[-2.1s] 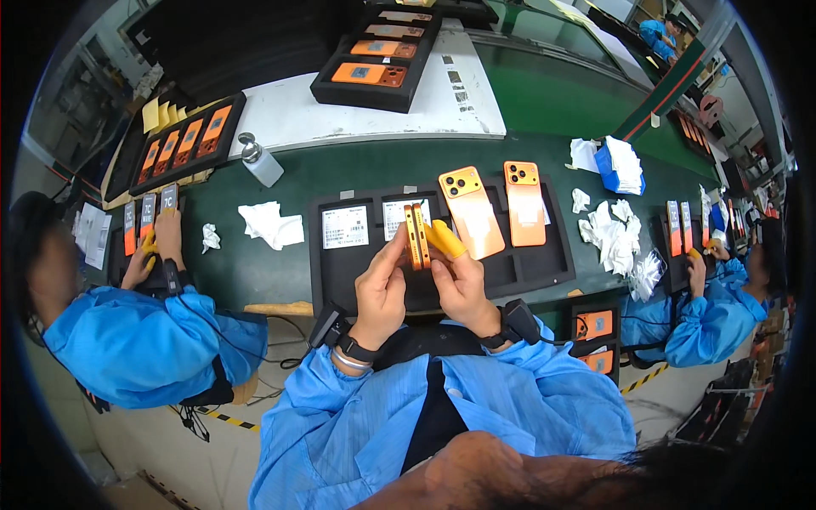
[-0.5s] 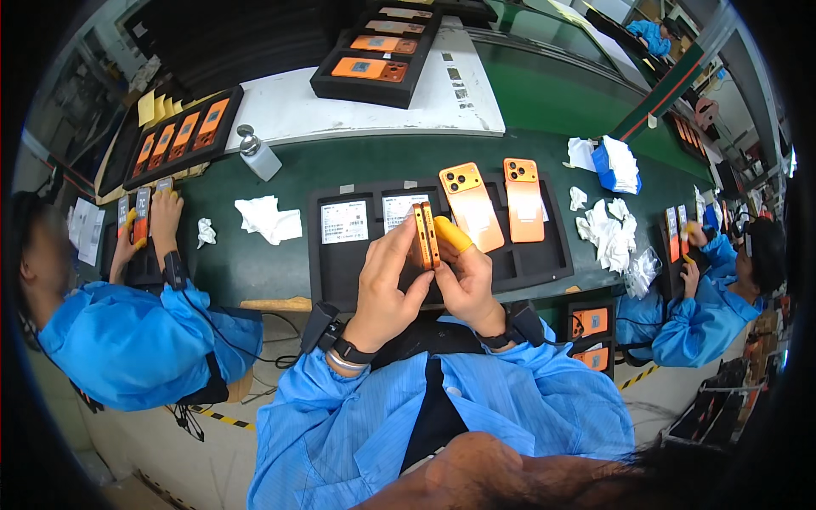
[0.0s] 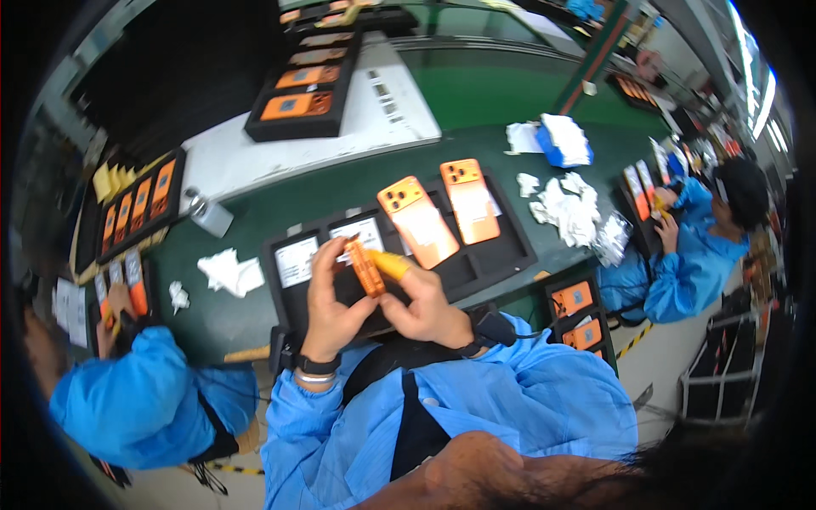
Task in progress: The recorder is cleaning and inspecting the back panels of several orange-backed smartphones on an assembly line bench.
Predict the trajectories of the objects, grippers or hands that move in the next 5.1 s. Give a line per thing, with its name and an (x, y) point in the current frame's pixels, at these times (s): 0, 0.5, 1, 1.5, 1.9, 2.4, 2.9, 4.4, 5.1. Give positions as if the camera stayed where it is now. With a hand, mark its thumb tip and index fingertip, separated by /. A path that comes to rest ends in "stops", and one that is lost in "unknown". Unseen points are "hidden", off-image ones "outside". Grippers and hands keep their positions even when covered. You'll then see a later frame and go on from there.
orange smartphone: (361, 269) (349, 257) (347, 257) (362, 252) (360, 253) (352, 254) (327, 252) (327, 260) (342, 267)
orange smartphone: (370, 266) (357, 253) (355, 252) (371, 247) (368, 248) (360, 247) (336, 249) (340, 258) (352, 262)
small crumpled white wipe: (528, 185) (528, 185) (518, 181) (459, 170) (358, 244) hidden hidden hidden (529, 179)
left hand: (370, 296)/(340, 238) (373, 282)/(335, 222) (373, 286)/(336, 226) (382, 284)/(352, 220) (384, 283)/(353, 220) (379, 285)/(350, 222) (365, 289)/(329, 224) (349, 281)/(320, 221) (367, 290)/(343, 230)
right hand: (384, 295)/(376, 255) (408, 252)/(408, 215) (517, 188)/(518, 183) (471, 176)/(469, 166) (385, 251)/(363, 243) (382, 264)/(364, 255) (363, 283)/(361, 276) (494, 156)/(491, 150) (368, 272)/(380, 270)

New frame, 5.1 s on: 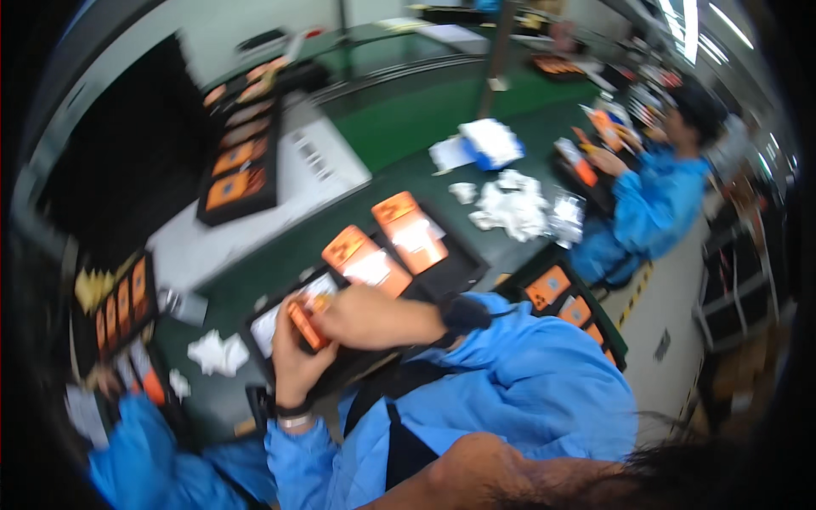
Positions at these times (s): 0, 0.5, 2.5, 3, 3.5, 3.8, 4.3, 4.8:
orange smartphone: (303, 326) (257, 323) (260, 330) stops
orange smartphone: (312, 320) (309, 256) (304, 298) stops
clear plastic protective films: hidden hidden hidden hidden hidden hidden (446, 166) (368, 291)
left hand: (334, 341)/(297, 293) (262, 319)/(255, 292) (387, 301)/(369, 266) (367, 317)/(367, 288) (411, 323)/(407, 313) (427, 325)/(424, 315) (444, 319)/(427, 284) (367, 300)/(365, 283)
right hand: (329, 325)/(340, 320) (335, 266)/(338, 262) unknown

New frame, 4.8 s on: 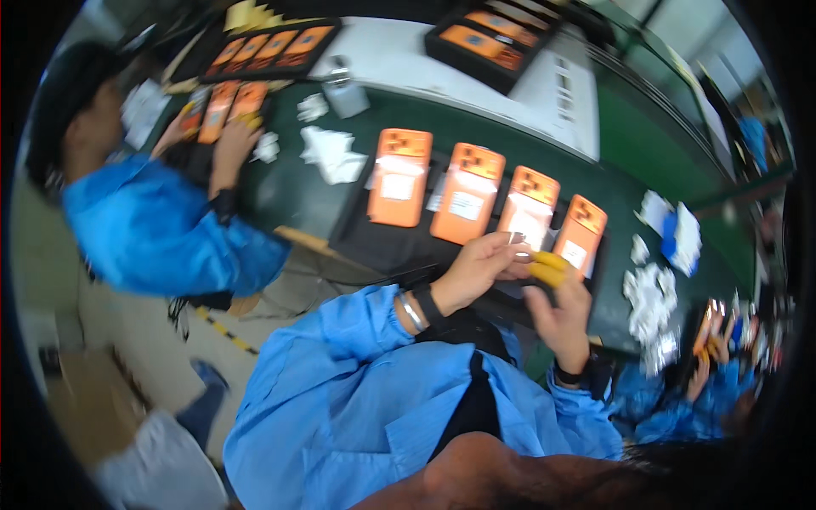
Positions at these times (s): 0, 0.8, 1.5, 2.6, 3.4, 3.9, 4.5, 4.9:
clear plastic protective films: (520, 242) (482, 219) (515, 242) (413, 163) (437, 172) (431, 159) (421, 171) (407, 187)
left hand: (514, 249)/(522, 234) (473, 225)/(479, 209) (507, 244)/(521, 239) (402, 188)/(393, 158) (422, 211)/(435, 180) (435, 224)/(437, 174) (424, 205)/(420, 167) (393, 191)/(394, 167)
right hand: (525, 291)/(534, 269) (502, 262)/(500, 248) (539, 232)/(536, 230) (473, 237)/(473, 221) (447, 242)/(450, 235) (444, 212)/(450, 210) (574, 188)/(586, 174) (414, 242)/(419, 228)

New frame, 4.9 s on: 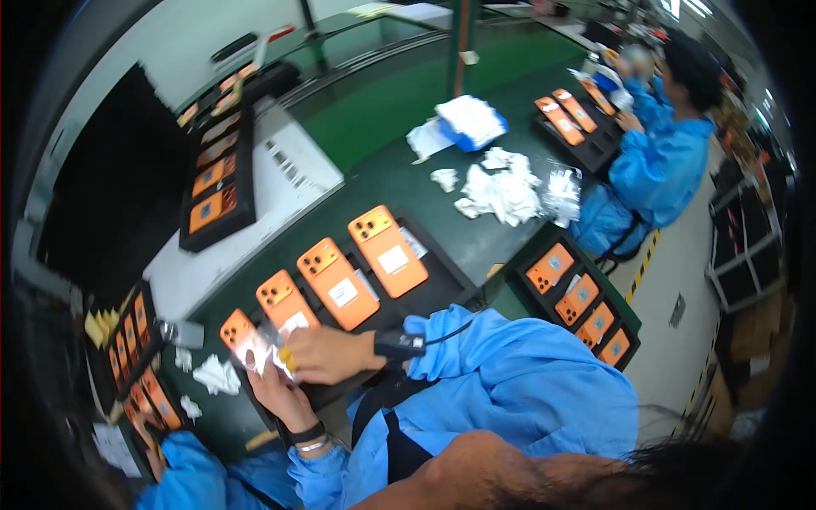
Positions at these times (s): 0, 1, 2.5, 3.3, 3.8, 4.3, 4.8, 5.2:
clear plastic protective films: (265, 352) (220, 384) (219, 388) (224, 379) (226, 381) (216, 387) (215, 397) (213, 395)
left hand: (266, 361)/(251, 345) (252, 391)/(223, 380) (251, 389)/(225, 379) (245, 392)/(225, 378) (244, 394)/(225, 379) (252, 385)/(229, 376) stops
right hand: (301, 378)/(294, 368) (299, 384)/(285, 369) (286, 386)/(279, 383) (276, 391)/(275, 383) (272, 394)/(273, 387) (284, 382)/(283, 377) stops

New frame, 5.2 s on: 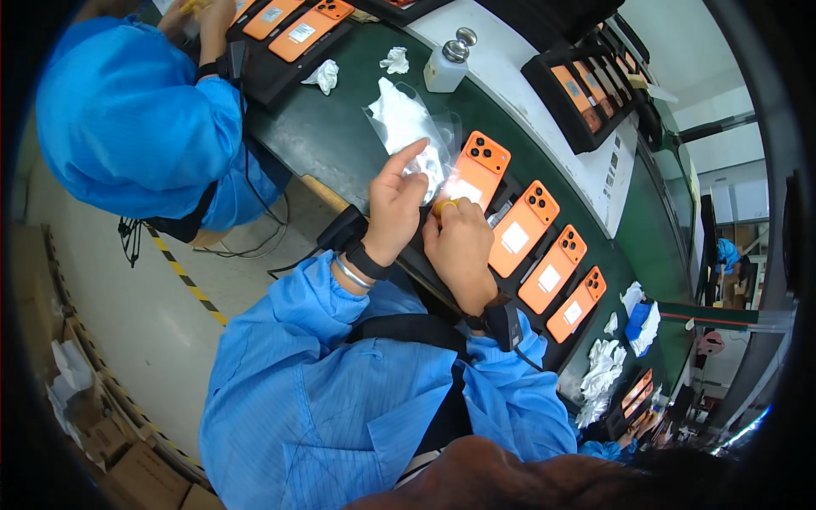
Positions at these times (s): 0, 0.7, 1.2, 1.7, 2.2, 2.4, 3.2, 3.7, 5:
clear plastic protective films: (417, 136) (425, 127) (446, 130) (437, 137) (441, 214) (387, 197) (320, 191) (350, 213) (350, 213)
left hand: (424, 178)/(425, 144) (438, 200)/(434, 140) (441, 213)/(441, 144) (437, 190)/(435, 147) (420, 206)/(408, 155) (355, 180)/(330, 134) (331, 203)/(341, 165) (461, 275)/(477, 271) (527, 303)/(530, 299)
right hand: (431, 217)/(441, 215) (461, 208)/(461, 206) (497, 200)/(491, 199) (543, 236)/(552, 222) (509, 265)/(522, 247) (503, 281)/(514, 266) (519, 301)/(524, 293) (574, 345)/(577, 341) (544, 316)/(553, 308)

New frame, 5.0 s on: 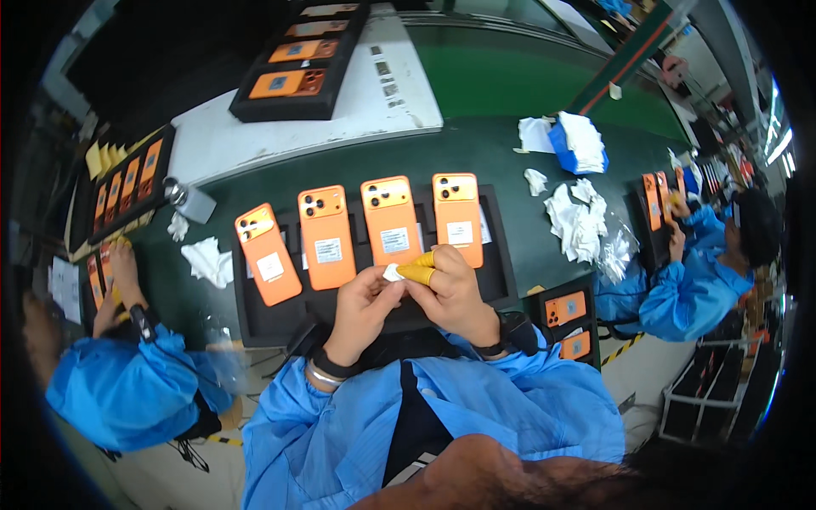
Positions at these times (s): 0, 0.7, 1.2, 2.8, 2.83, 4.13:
white cleaning cloth: (394, 273) (402, 284) (403, 293) (381, 293) (382, 292) (460, 207)
left hand: (392, 283)/(399, 272) (379, 284)/(387, 266) (379, 294)/(386, 292) (373, 297)/(378, 281) (373, 296)/(378, 280) (472, 329)/(473, 287)
right hand: (412, 280)/(410, 268) (407, 280)/(403, 270) (421, 271)/(415, 264) (386, 297)/(384, 277) (389, 293)/(388, 272) (464, 212)/(459, 203)

